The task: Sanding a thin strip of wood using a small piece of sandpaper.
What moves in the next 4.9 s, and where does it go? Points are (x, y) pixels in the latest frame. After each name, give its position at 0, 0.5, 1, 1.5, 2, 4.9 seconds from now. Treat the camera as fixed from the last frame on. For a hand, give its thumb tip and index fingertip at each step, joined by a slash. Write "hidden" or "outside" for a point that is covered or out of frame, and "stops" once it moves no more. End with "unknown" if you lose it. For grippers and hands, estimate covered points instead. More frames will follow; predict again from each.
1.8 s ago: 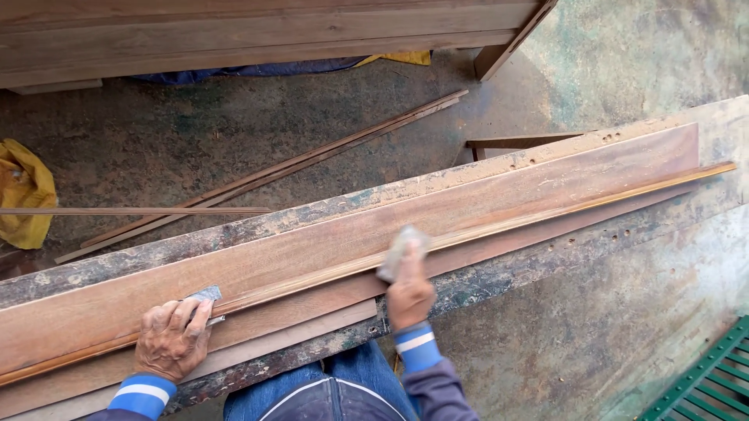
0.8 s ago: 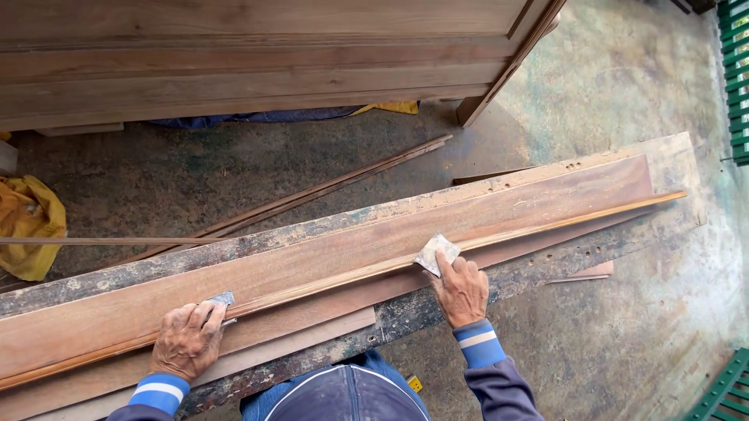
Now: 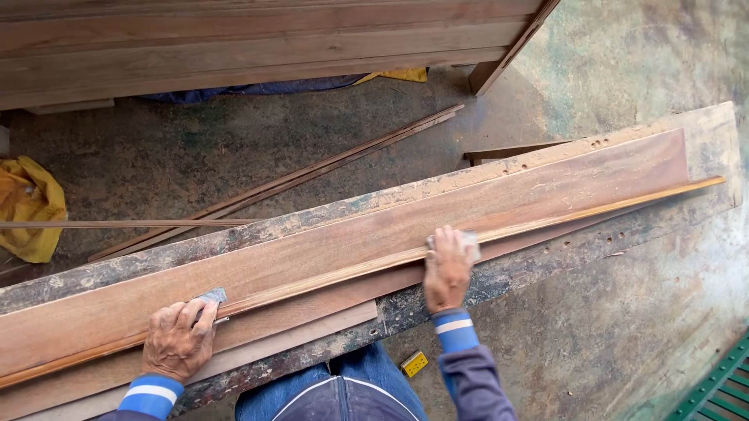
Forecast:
long thin wood strip: (351, 271) (323, 287) (300, 280) (288, 285) (318, 280) hidden
folded gray-white sandpaper: (454, 246) (413, 256) (361, 259) (325, 264) (256, 294) (490, 228)
folded blue sandpaper: (211, 299) (187, 309) (179, 298) (178, 298) (176, 301) hidden
left hand: (212, 326)/(216, 304) (217, 333)/(216, 300) (210, 323)/(211, 291) (204, 319)/(204, 289) (201, 325)/(203, 293) unknown
right hand: (420, 256)/(424, 233) (384, 273)/(387, 253) (333, 276)/(342, 251) (303, 277)/(304, 262) (255, 305)/(260, 283) (480, 238)/(468, 242)

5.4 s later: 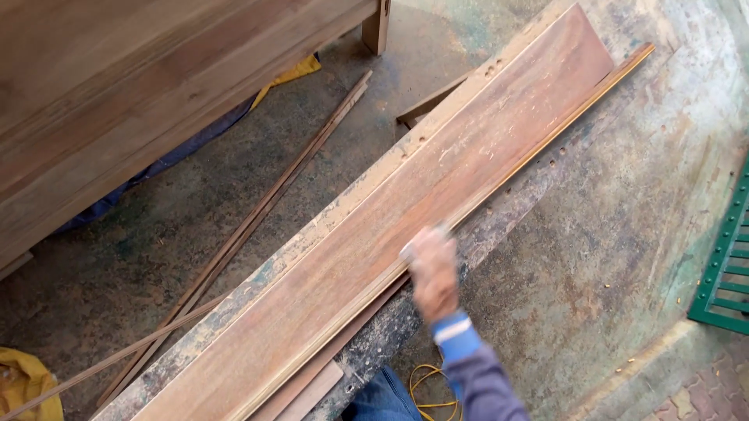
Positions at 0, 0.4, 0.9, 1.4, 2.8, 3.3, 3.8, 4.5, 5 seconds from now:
long thin wood strip: hidden hidden (285, 386) outside outside outside outside outside outside
folded gray-white sandpaper: (424, 242) (374, 293) (306, 371) outside hidden hidden (238, 401) outside (250, 387)
right hand: (419, 256)/(417, 243) (368, 313)/(353, 307) (301, 397)/(283, 380) outside unknown

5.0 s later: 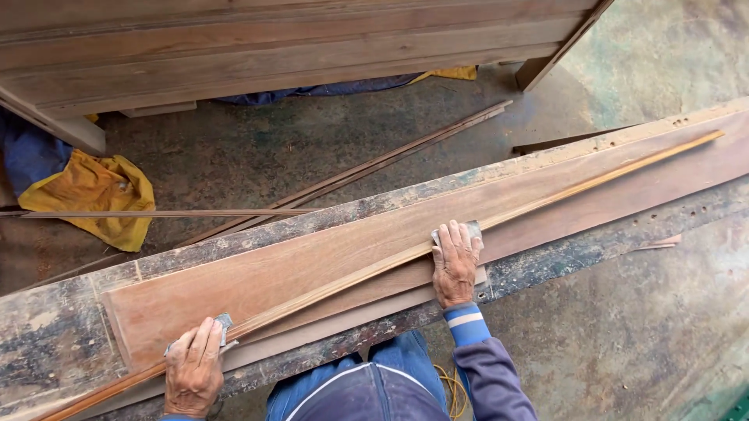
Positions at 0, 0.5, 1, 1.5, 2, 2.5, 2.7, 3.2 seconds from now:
long thin wood strip: (374, 269) (351, 289) (353, 284) (325, 295) (338, 285) (395, 257) (425, 246) (413, 254)
folded gray-white sandpaper: (458, 234) (389, 263) (406, 256) (388, 269) (389, 261) (437, 243) (398, 261) (364, 276)
right hand: (435, 248)/(442, 227) (381, 284)/(372, 269) (394, 272)/(390, 256) (368, 287)/(368, 270) (377, 279)/(371, 261) (421, 250)/(413, 255) (384, 275)/(382, 253) (345, 292)/(344, 269)

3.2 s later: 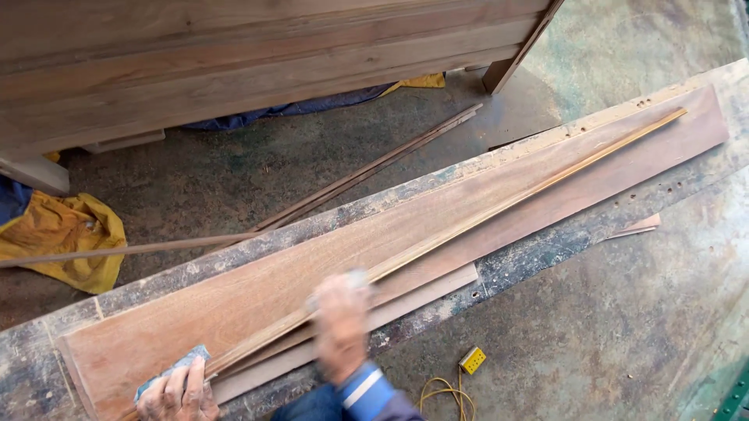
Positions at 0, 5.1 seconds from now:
folded gray-white sandpaper: (339, 290) (569, 166)
right hand: (321, 309)/(319, 286) (543, 175)/(533, 176)

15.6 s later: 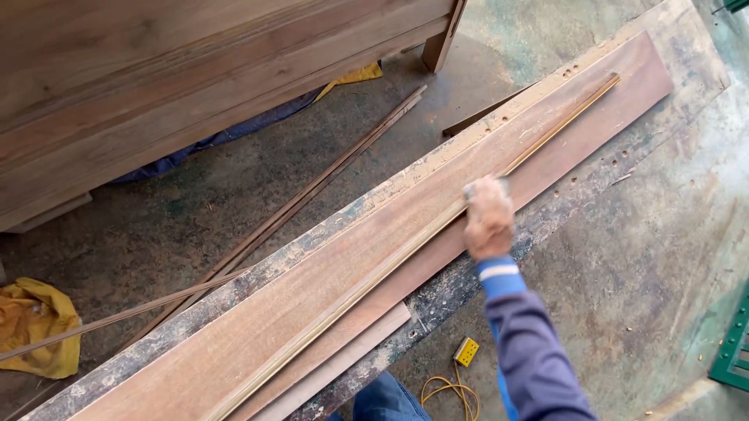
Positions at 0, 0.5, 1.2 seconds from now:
folded gray-white sandpaper: (486, 189) (470, 198) (313, 334)
right hand: (465, 201)/(467, 195) (448, 214)/(448, 207) (302, 354)/(300, 331)

